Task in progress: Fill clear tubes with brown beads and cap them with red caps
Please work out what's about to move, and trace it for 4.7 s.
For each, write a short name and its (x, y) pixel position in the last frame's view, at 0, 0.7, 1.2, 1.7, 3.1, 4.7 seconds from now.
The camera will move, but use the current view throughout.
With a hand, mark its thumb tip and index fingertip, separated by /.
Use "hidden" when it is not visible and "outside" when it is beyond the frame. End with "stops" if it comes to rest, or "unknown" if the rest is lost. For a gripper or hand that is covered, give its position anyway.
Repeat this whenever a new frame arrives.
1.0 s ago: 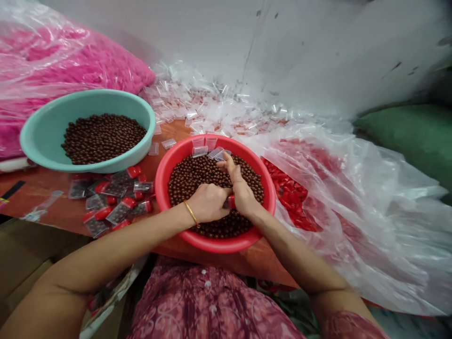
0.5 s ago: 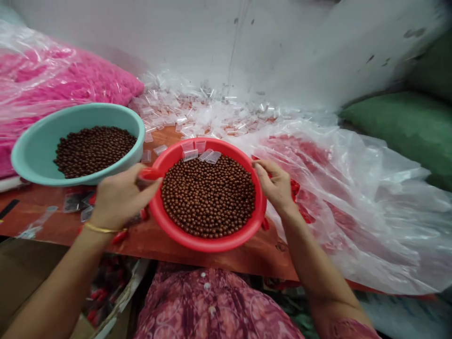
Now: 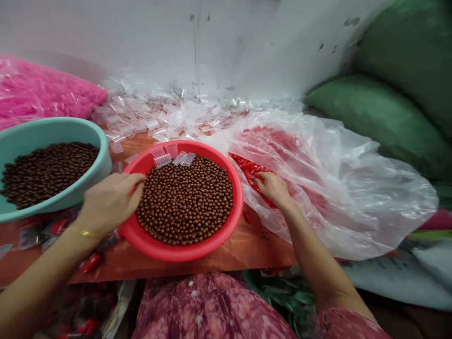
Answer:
clear plastic tube: (180, 158) (171, 183) (189, 186) (184, 178) (179, 178) (184, 176)
red cap: hidden hidden (264, 174) (221, 166) (212, 174) hidden
left hand: (143, 182)/(144, 179) (168, 184)/(165, 186) (190, 193)/(194, 191) (193, 188)/(191, 179) (180, 183)/(181, 182) (193, 187)/(190, 177)
right hand: (256, 178)/(255, 178) (254, 183)/(254, 181) (253, 173)/(255, 168) (217, 168)/(212, 166) (205, 180)/(208, 180) unknown

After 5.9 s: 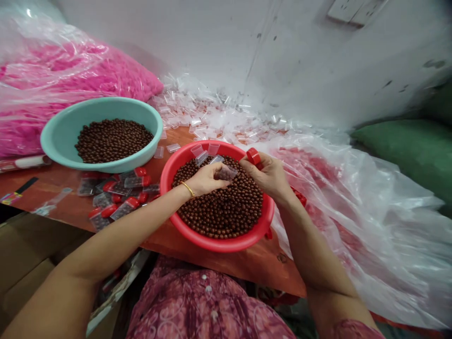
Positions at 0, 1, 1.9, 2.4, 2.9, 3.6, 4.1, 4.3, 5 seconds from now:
clear plastic tube: (226, 173) (229, 176) (230, 200) (185, 187) (139, 174) stops
red cap: (254, 157) hidden (237, 198) (192, 187) (149, 177) stops
clear plastic tube: (201, 157) (201, 157) (201, 157) (201, 157) (201, 157) (204, 154) (212, 163) (216, 167) (231, 184)
red cap: hidden hidden hidden hidden hidden (284, 205) (297, 201) (305, 199) (244, 171)
left hand: (230, 184)/(232, 175) (234, 186)/(234, 179) (231, 204)/(230, 198) unknown

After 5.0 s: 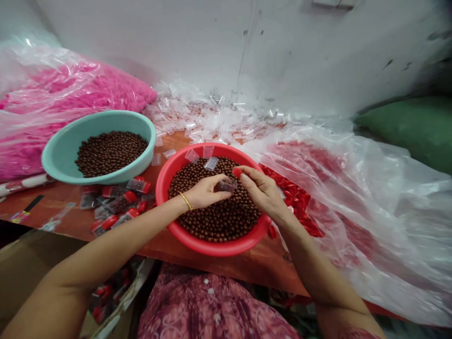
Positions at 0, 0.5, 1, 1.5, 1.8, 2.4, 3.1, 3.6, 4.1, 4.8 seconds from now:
clear plastic tube: (226, 186) (223, 187) (223, 186) (224, 190) (226, 201) (221, 196) (229, 213) (222, 196) (128, 195) hidden
red cap: (237, 172) (230, 179) (230, 178) (231, 187) (233, 200) (230, 195) (236, 212) (230, 195) (141, 193) hidden
left hand: (231, 195)/(233, 187) (230, 199)/(228, 193) (223, 195)/(222, 192) (226, 199)/(222, 198) (226, 210)/(224, 204) (225, 200)/(219, 201) (226, 218)/(225, 211) (225, 197)/(216, 198) (133, 191)/(128, 185) (203, 154)/(196, 163)
right hand: (240, 177)/(231, 171) (234, 184)/(223, 172) (232, 185)/(224, 173) (235, 190)/(224, 182) (240, 166)/(219, 158) (272, 155)/(231, 158) (238, 170)/(217, 161) (277, 166)/(243, 157) (283, 199)/(292, 199) (286, 199)/(292, 201)

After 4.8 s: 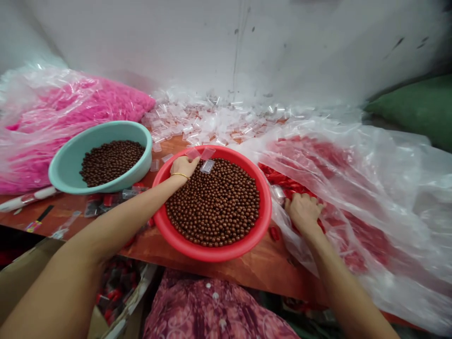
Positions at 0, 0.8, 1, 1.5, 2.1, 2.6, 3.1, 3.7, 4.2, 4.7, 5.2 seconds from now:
clear plastic tube: (193, 155) (202, 156) (197, 169) (211, 190) (220, 190) (214, 187) (211, 194) (206, 185) (208, 190) (206, 195) (211, 198)
red cap: hidden hidden hidden hidden (306, 182) (252, 177) (228, 183) (221, 177) (216, 182) (216, 192) (220, 195)
left hand: (199, 158)/(193, 168) (205, 157)/(201, 157) (198, 172)/(196, 169) (207, 192)/(210, 193) (214, 195)/(220, 196) (221, 197)/(221, 189) (214, 206)/(216, 199) (211, 198)/(214, 192) (215, 201)/(215, 195) (213, 208)/(211, 203) (212, 207)/(207, 205)
right hand: (289, 199)/(295, 200) (288, 199)/(292, 200) (286, 198)/(289, 201) (285, 200)/(289, 201) (295, 185)/(296, 185) (247, 180)/(241, 181) (220, 192)/(216, 186) (219, 178)/(218, 180) (219, 186)/(210, 175) (217, 201)/(209, 179) (231, 156)/(210, 168)

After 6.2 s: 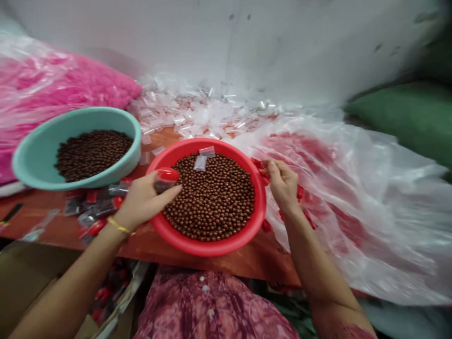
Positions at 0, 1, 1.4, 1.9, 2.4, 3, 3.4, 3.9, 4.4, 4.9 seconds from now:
clear plastic tube: (163, 185) hidden hidden hidden hidden (118, 196) stops
red cap: (167, 175) hidden hidden hidden hidden (131, 196) stops
clear plastic tube: (200, 163) (200, 163) (200, 164) (191, 188) (199, 185) (211, 180) (210, 181) (211, 181) (208, 186) (210, 183)
red cap: hidden hidden hidden (297, 192) (322, 196) (248, 173) (227, 174) (219, 172) (217, 178) (222, 171)
left hand: (177, 188)/(173, 184) (159, 165)/(164, 162) (199, 169)/(199, 167) (188, 190)/(191, 186) (209, 183)/(210, 185) (221, 190)/(218, 178) (219, 191)/(217, 179) (219, 192)/(220, 183) (216, 195)/(213, 191) (217, 196)/(216, 187)
right hand: (267, 162)/(258, 162) (264, 182)/(262, 184) (276, 191)/(273, 191) (288, 187)/(287, 186) (302, 188)/(304, 192) (252, 181)/(247, 171) (223, 181)/(224, 173) (223, 176)/(211, 174) (217, 185)/(211, 172) (223, 174)/(214, 173)

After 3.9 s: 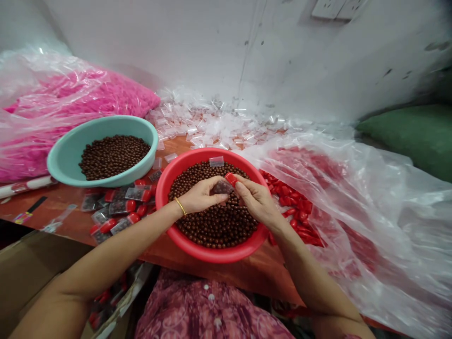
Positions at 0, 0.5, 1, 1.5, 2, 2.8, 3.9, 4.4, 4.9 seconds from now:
clear plastic tube: (223, 187) (219, 192) (221, 189) (208, 175) (211, 175) (216, 184) (220, 195) (219, 189) (221, 205)
red cap: (232, 179) (228, 185) (234, 179) (230, 195) (224, 197) (234, 171) (225, 188) (224, 185) (226, 204)
left hand: (230, 198)/(231, 190) (226, 201)/(223, 197) (228, 202)/(227, 194) (204, 173)/(215, 171) (214, 186)/(218, 174) (224, 194)/(226, 185) (220, 203)/(219, 201) (224, 201)/(218, 200) (224, 212)/(224, 208)
right hand: (235, 183)/(224, 181) (229, 192)/(222, 179) (235, 182)/(225, 180) (234, 198)/(236, 199) (227, 200)/(225, 201) (233, 168)/(220, 171) (225, 193)/(215, 180) (226, 185)/(217, 182) (222, 168)/(208, 161)

